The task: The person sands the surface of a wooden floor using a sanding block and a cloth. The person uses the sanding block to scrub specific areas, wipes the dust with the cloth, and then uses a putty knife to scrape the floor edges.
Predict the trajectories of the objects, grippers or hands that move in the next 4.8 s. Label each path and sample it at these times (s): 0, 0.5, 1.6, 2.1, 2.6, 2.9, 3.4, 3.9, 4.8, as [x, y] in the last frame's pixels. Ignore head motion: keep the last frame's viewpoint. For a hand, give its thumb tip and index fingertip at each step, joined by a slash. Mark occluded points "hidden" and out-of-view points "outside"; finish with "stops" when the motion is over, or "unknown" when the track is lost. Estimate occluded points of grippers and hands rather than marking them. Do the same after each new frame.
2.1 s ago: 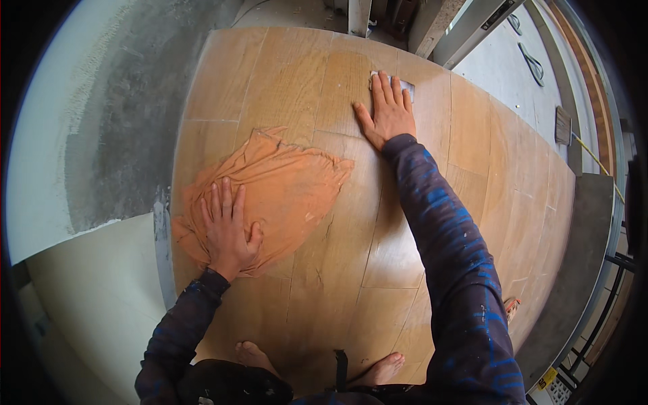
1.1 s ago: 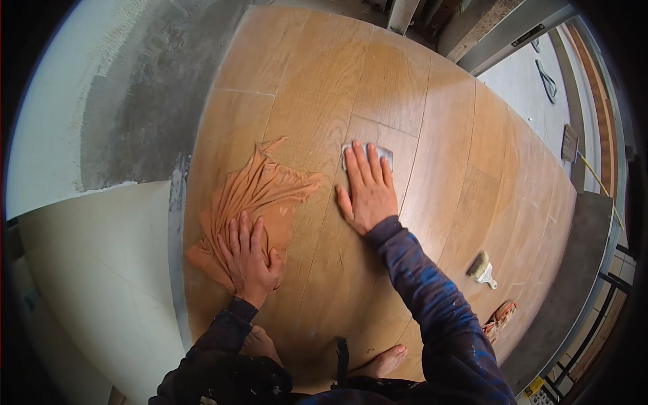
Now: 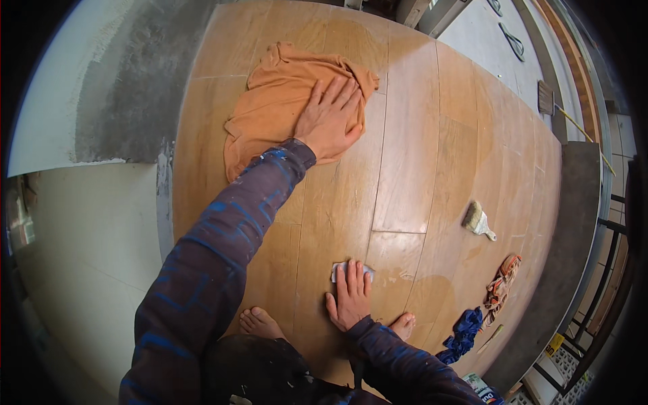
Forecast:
orange cloth: [294, 106] [311, 249] [217, 218] [213, 221] [219, 219] [217, 221] [217, 220] [224, 218] [223, 220]
folded sandpaper piece: [352, 273] [379, 175] [382, 181] [368, 190] [355, 151] [314, 202] [307, 170] [326, 111] [325, 73]
left hand: [358, 126]/[358, 90] [302, 303]/[316, 277] [239, 238]/[220, 200] [238, 238]/[219, 201] [249, 236]/[229, 199] [243, 241]/[224, 204] [244, 238]/[226, 202] [251, 237]/[233, 199] [249, 240]/[233, 203]
right hand: [327, 295]/[340, 266] [354, 196]/[362, 165] [343, 195]/[372, 166] [329, 210]/[358, 179] [323, 169]/[340, 137] [286, 234]/[294, 197] [277, 201]/[289, 162] [295, 130]/[311, 96] [294, 88]/[311, 59]

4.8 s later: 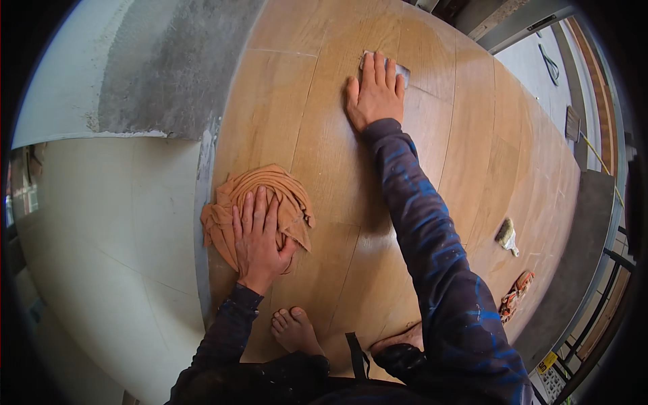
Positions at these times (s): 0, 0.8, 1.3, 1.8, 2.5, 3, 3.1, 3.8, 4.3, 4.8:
orange cloth: [258, 215] [257, 214] [254, 213] [255, 213] [258, 214] [251, 237] [250, 241] [250, 244] [251, 243] [242, 249]
folded sandpaper piece: [386, 70] [387, 111] [385, 130] [392, 108] [397, 103] [329, 165] [331, 153] [333, 150] [341, 131] [299, 191]
right hand: [351, 79]/[372, 52] [351, 124]/[377, 94] [345, 142]/[373, 112] [354, 123]/[379, 92] [346, 113]/[370, 82] [292, 197]/[297, 154] [296, 184]/[300, 141] [291, 174]/[305, 132] [301, 146]/[319, 109] [275, 220]/[278, 182]

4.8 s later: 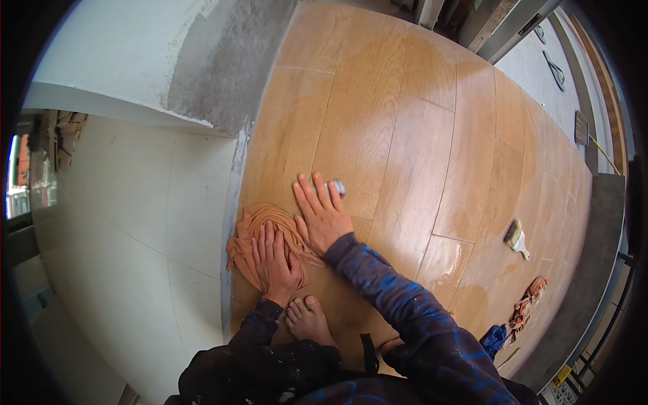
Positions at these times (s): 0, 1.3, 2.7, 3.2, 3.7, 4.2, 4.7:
orange cloth: [268, 243] [286, 194] [323, 71] [323, 161] [314, 177] [317, 174] [320, 172]
folded sandpaper piece: [326, 190] [376, 60] [398, 80] [390, 28] [381, 52] [378, 42] [383, 33]
left hand: [290, 254]/[277, 228] [316, 200]/[297, 167] [361, 55]/[354, 34] [356, 207]/[351, 170] [347, 221]/[339, 184] unknown
right hand: [303, 216]/[307, 181] [344, 78]/[352, 49] [373, 80]/[384, 58] [372, 40]/[376, 25] [356, 55]/[372, 32] [354, 47]/[374, 25] [353, 43]/[373, 23]

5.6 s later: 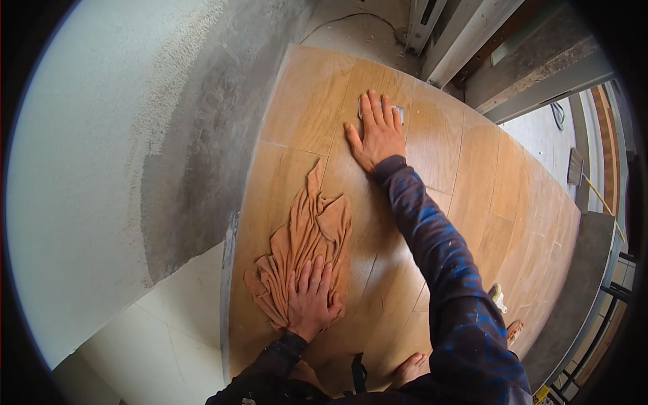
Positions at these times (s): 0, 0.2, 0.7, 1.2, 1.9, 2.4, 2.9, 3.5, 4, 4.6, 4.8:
orange cloth: [306, 251] [305, 250] [301, 252] [339, 148] [446, 185] [400, 294] [381, 278] [382, 278] [383, 279] [385, 275] [427, 215]
folded sandpaper piece: [381, 111] [382, 120] [388, 169] [472, 200] [506, 220] [510, 223] [478, 208] [486, 198] [490, 174] [495, 177] [495, 234]
left hand: [334, 298]/[326, 266] [335, 295]/[328, 263] [329, 289]/[320, 254] [376, 133]/[371, 97] [471, 195]/[476, 161] [394, 325]/[407, 300] [383, 297]/[384, 262] [385, 298]/[384, 263] [388, 298]/[386, 264] [391, 293]/[391, 258] [441, 228]/[437, 199]
right hand: [350, 119]/[369, 91] [357, 137]/[371, 105] [360, 183]/[378, 145] [437, 215]/[457, 189] [494, 219]/[507, 208] [500, 224]/[509, 213] [460, 208]/[484, 188] [465, 198]/[487, 179] [470, 181]/[493, 164] [481, 186]/[500, 171] [474, 242]/[490, 221]

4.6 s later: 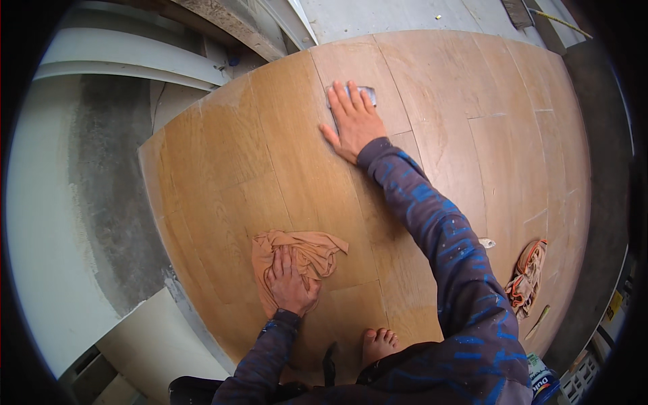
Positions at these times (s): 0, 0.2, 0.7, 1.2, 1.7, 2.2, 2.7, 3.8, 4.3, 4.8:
orange cloth: [294, 263] [289, 194] [352, 237] [308, 294] [305, 298] [326, 340] [335, 335] [328, 329] [317, 329] [315, 332]
folded sandpaper piece: [351, 97] [401, 159] [431, 97] [359, 130] [322, 188] [326, 185] [339, 151] [342, 153] [361, 217] [373, 243]
left hand: [313, 276]/[290, 246] [318, 195]/[296, 170] [368, 286]/[370, 255] [318, 320]/[310, 299] [319, 321]/[312, 299] [348, 360]/[339, 349] [356, 360]/[347, 349] [354, 356]/[343, 343] [346, 352]/[334, 340] [339, 347]/[327, 339]
right hand: [339, 120]/[353, 85] [374, 185]/[379, 149] [410, 113]/[420, 87] [338, 181]/[341, 140] [308, 227]/[308, 189] [309, 203]/[317, 162] [322, 217]/[324, 177] [351, 168]/[341, 151] [375, 213]/[367, 204] [381, 250]/[362, 245]

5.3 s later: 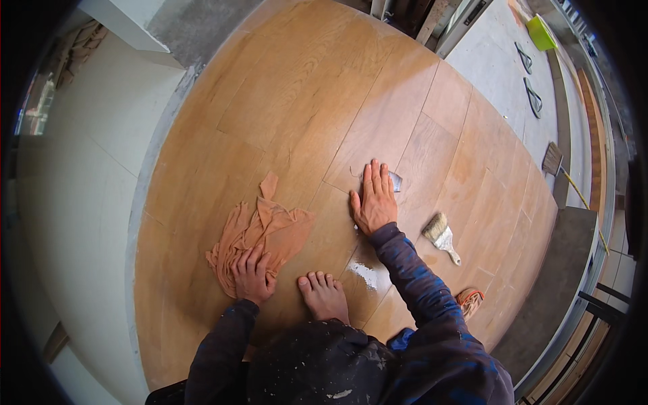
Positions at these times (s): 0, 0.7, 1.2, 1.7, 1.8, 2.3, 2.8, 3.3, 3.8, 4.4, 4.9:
orange cloth: [258, 239] [262, 234] [263, 238] [261, 241] [264, 238] [258, 242] [206, 262] [200, 265] [200, 268] [202, 276] [239, 282]
folded sandpaper piece: [382, 180] [388, 193] [389, 195] [370, 195] [379, 175] [327, 182] [341, 137] [305, 144] [255, 212] [254, 111] [205, 119]
left hand: [268, 272]/[268, 252] [270, 274]/[269, 253] [270, 273]/[269, 252] [270, 276]/[269, 255] [271, 275]/[271, 254] [270, 273]/[264, 250] [228, 276]/[201, 261] [221, 276]/[194, 265] [222, 276]/[200, 257] [232, 287]/[205, 276] [272, 295]/[245, 282]
right hand: [360, 182]/[376, 159] [393, 195]/[387, 179] [400, 196]/[392, 177] [347, 196]/[359, 171] [351, 185]/[365, 160] [303, 192]/[317, 160] [307, 164]/[323, 132] [279, 169]/[289, 137] [247, 234]/[240, 202] [236, 144]/[232, 114] [194, 148]/[185, 126]

